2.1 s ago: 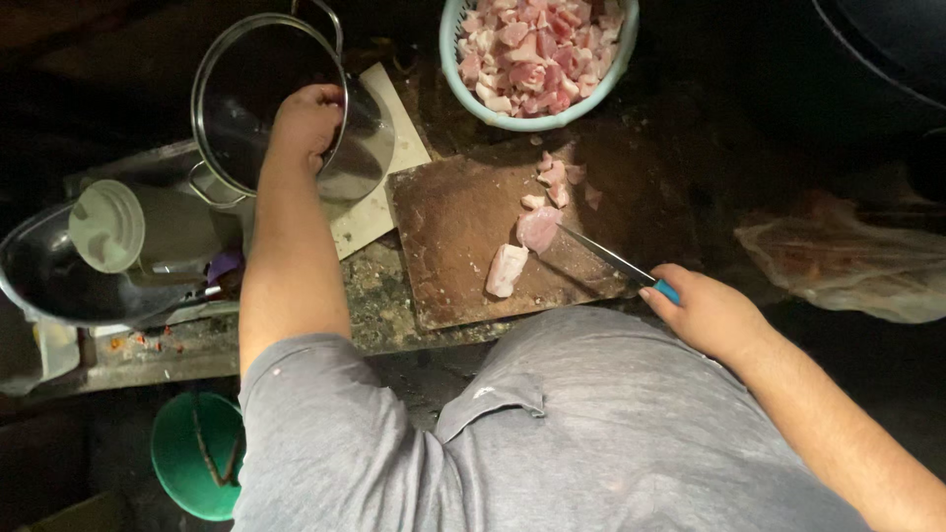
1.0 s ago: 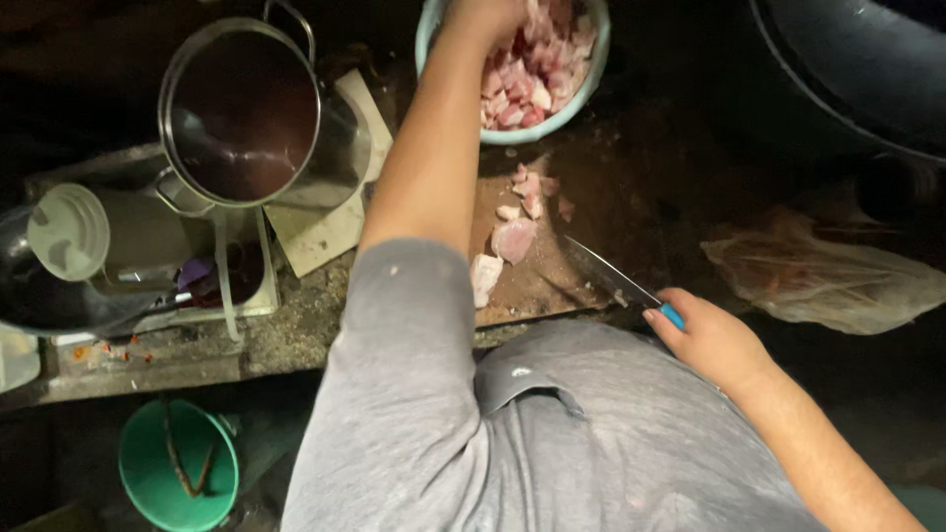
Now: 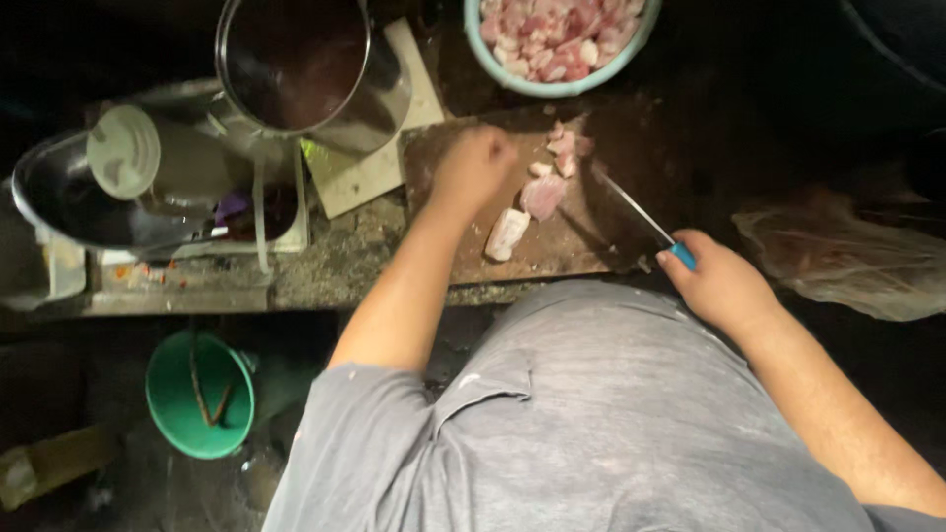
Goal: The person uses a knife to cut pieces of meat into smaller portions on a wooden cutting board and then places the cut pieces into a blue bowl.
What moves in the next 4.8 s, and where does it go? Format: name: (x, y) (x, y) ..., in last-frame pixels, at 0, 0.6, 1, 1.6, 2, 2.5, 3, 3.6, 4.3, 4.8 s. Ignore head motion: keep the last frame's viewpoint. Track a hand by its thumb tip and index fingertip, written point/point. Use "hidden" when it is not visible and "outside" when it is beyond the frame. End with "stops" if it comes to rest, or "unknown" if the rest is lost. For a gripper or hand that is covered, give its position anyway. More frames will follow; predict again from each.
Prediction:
knife with blue handle: (646, 217) (593, 234) (596, 237) (587, 240) (562, 235) (547, 241) (534, 233) (526, 231) (575, 264) (587, 265)
pink meat slice: (542, 197) (542, 197) (542, 197) (536, 240) (528, 207) (523, 209) (522, 211) (523, 216) (526, 217) (510, 218)
left hand: (512, 154)/(505, 150) (483, 244)/(502, 226) (498, 229)/(495, 198) (528, 226)/(518, 214) (501, 203)/(498, 201) (513, 239)/(506, 220) (511, 237)/(506, 225) (512, 239)/(506, 228) (492, 230)/(501, 212) (505, 234)/(498, 225)
right hand: (662, 257)/(677, 239) (612, 272)/(624, 249) (610, 268)/(623, 252) (604, 270)/(610, 254) (579, 257)/(579, 243) (567, 256)/(580, 255) (560, 245)/(587, 260) (554, 245)/(577, 255) (607, 277)/(629, 291) (612, 284)/(628, 274)

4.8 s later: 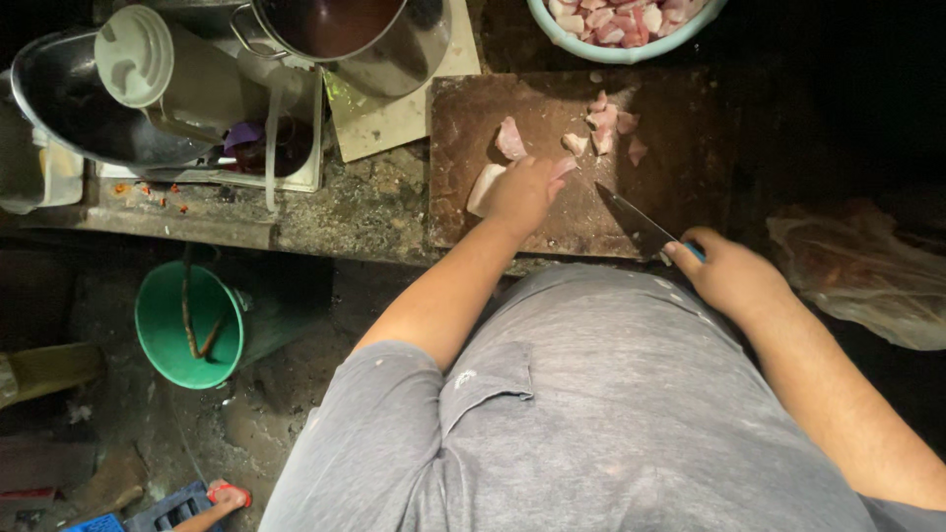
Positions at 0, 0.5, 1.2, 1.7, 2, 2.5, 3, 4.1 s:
knife with blue handle: (647, 226) (640, 211) (613, 213) (577, 187) (616, 225) (615, 206) (582, 177) (625, 200)
pink meat slice: (563, 167) (575, 178) (580, 172) stops
left hand: (563, 182)/(556, 171) (563, 189)/(559, 175) (561, 184)/(558, 182) (561, 180)/(551, 184) (534, 171)/(536, 169) (571, 179)/(562, 176) (570, 184)/(563, 178) (577, 184)/(572, 173)
right hand: (674, 250)/(689, 243) (659, 244)/(652, 200) (640, 244)/(626, 204) (602, 217)/(587, 182) (652, 260)/(633, 224) (651, 246)/(634, 203) (609, 211)/(595, 174) (653, 242)/(641, 200)

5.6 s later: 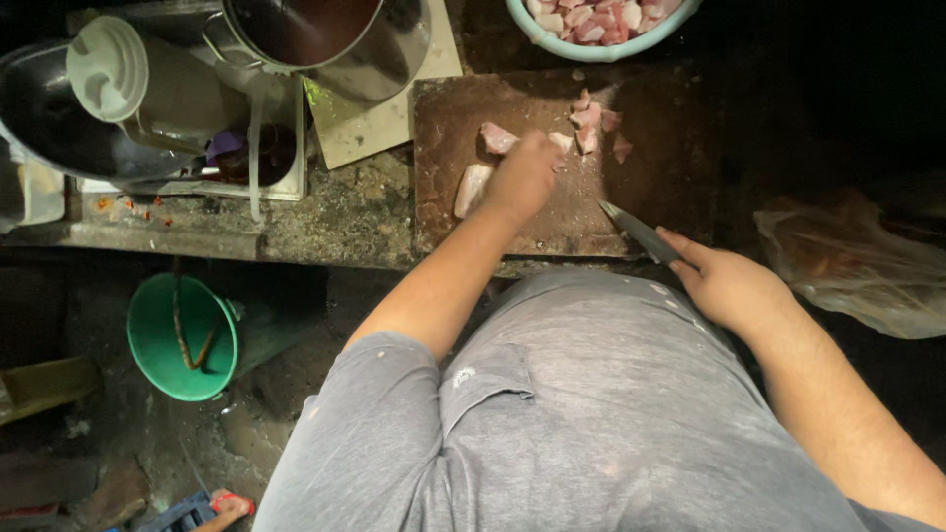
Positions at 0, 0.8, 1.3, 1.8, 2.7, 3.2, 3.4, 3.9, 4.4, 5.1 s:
knife with blue handle: (643, 236) (644, 237) (647, 238) (653, 236) (614, 182) (629, 391) (572, 473) (621, 276) (644, 184) (615, 194)
bunch of small meat bits: (590, 121) (592, 167) (536, 141) hidden hidden hidden hidden hidden hidden hidden
left hand: (548, 167)/(561, 156) (582, 177)/(592, 161) (549, 143)/(545, 140) outside (555, 200)/(553, 197) (554, 198)/(560, 169) (555, 208)/(562, 176) (555, 200)/(561, 180) (569, 84)/(566, 62) (503, 160)/(514, 137)
right hand: (673, 266)/(659, 229) (670, 265)/(658, 228) (672, 266)/(659, 229) (678, 261)/(665, 224) (649, 212)/(621, 175) (636, 309)/(594, 256) (649, 295)/(605, 243) (654, 245)/(624, 196) (660, 225)/(661, 197) (637, 227)/(634, 204)

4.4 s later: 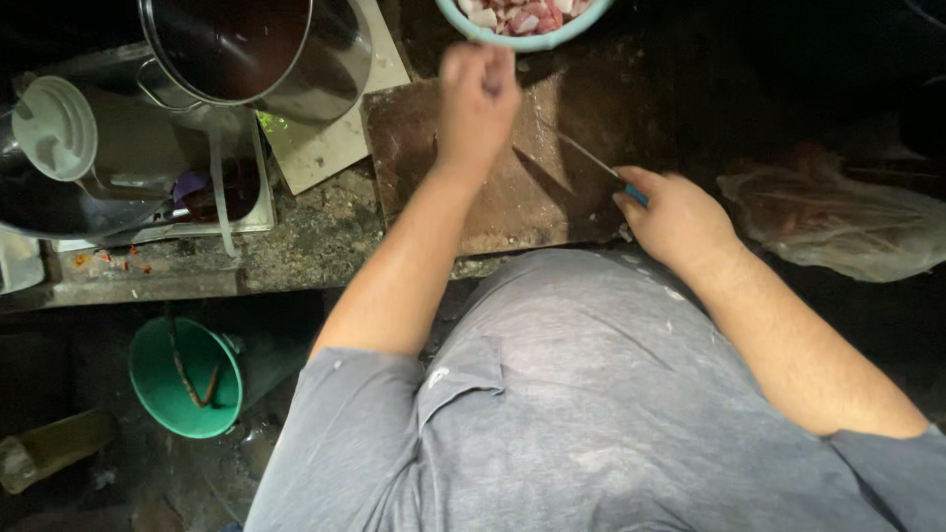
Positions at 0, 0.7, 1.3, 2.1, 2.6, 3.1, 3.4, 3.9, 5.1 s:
knife with blue handle: (599, 164) (574, 179) (575, 183) (557, 176) (545, 180) (539, 175) (522, 160) (578, 210) (593, 168)
pink meat wedge: (458, 146) (467, 145) (503, 148) (512, 157) (513, 156) (514, 156) (517, 159) (496, 160) (530, 170)
left hand: (510, 76)/(504, 54) (463, 160)/(470, 136) (501, 138)/(512, 135) (514, 176)/(507, 159) (520, 174)/(509, 161) (521, 174)/(509, 160) (522, 176)/(510, 162) (499, 162)/(493, 150) (539, 170)/(525, 161)
right hand: (620, 203)/(619, 174) (600, 208)/(595, 185) (599, 207)/(611, 192) (584, 207)/(601, 209) (575, 213)/(586, 214) (570, 205)/(578, 204) (554, 193)/(562, 193) (615, 237)/(625, 234) (618, 202)/(631, 208)

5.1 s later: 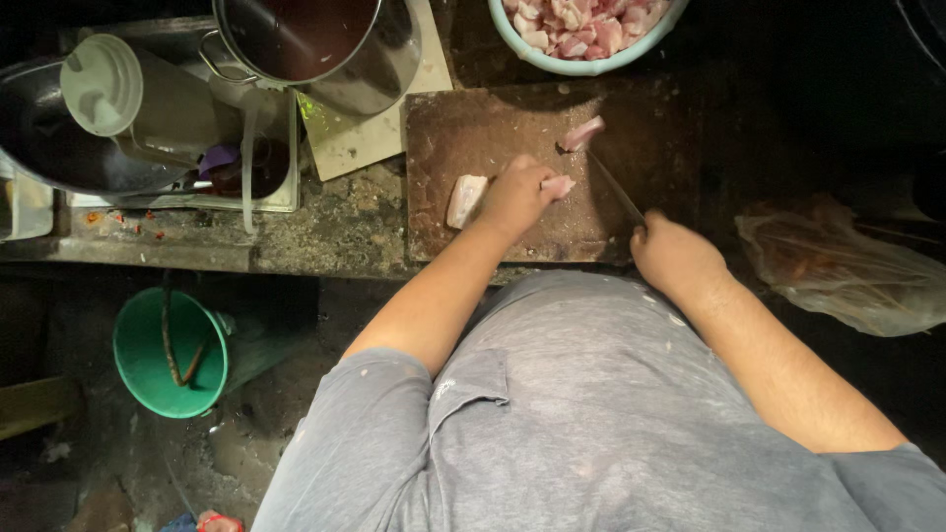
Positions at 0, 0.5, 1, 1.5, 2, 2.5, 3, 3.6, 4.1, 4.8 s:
knife with blue handle: (618, 192) (620, 199) (617, 195) (591, 206) (573, 191) (581, 215) (599, 236) (586, 201) (558, 168) (605, 233)
left hand: (566, 187)/(552, 176) (548, 183)/(551, 178) (550, 184)/(542, 179) (552, 184)/(541, 180) (549, 186)/(542, 184) (542, 185)/(540, 182) (521, 176)/(531, 165) (554, 183)/(545, 180) (552, 192)/(547, 182) (560, 193)/(564, 175)
right hand: (638, 229)/(649, 235) (637, 235)/(650, 238) (633, 230)/(642, 207) (614, 244)/(602, 201) (597, 224)/(584, 179) (607, 241)/(588, 198) (634, 267)/(612, 225) (620, 242)/(604, 196) (586, 208)/(568, 161) (637, 265)/(616, 221)

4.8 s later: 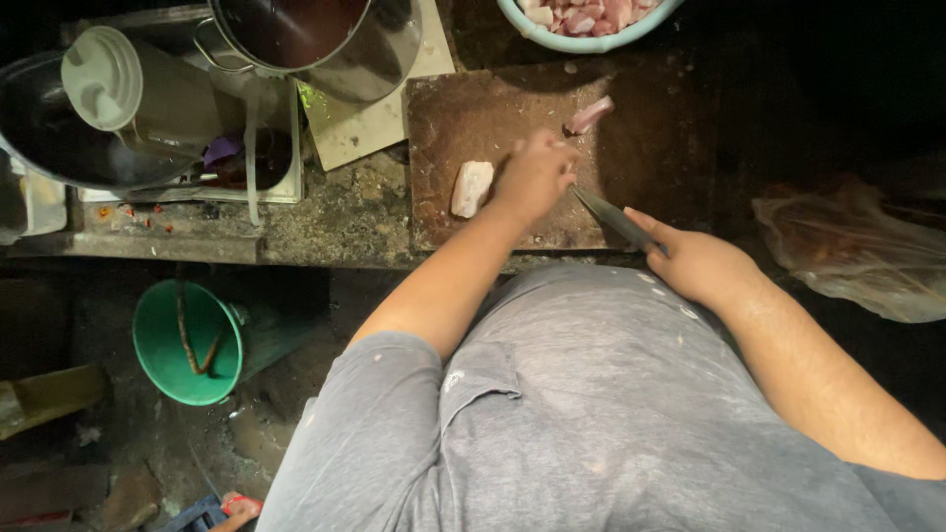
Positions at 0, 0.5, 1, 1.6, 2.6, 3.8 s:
knife with blue handle: (615, 220) (623, 220) (627, 221) (644, 211) (628, 194) (592, 200)
narrow pink meat strip: (588, 115) (588, 115) (588, 115) (600, 112) (560, 167) (563, 167)
left hand: (568, 179)/(573, 160) (538, 159)/(543, 146) outside (586, 126)/(594, 108) (540, 183)/(538, 174) (545, 180)/(539, 178)
right hand: (648, 253)/(627, 208) (655, 253)/(635, 208) (661, 253)/(639, 209) (669, 247)/(656, 202) (648, 237)/(642, 187) (625, 239)/(608, 193)

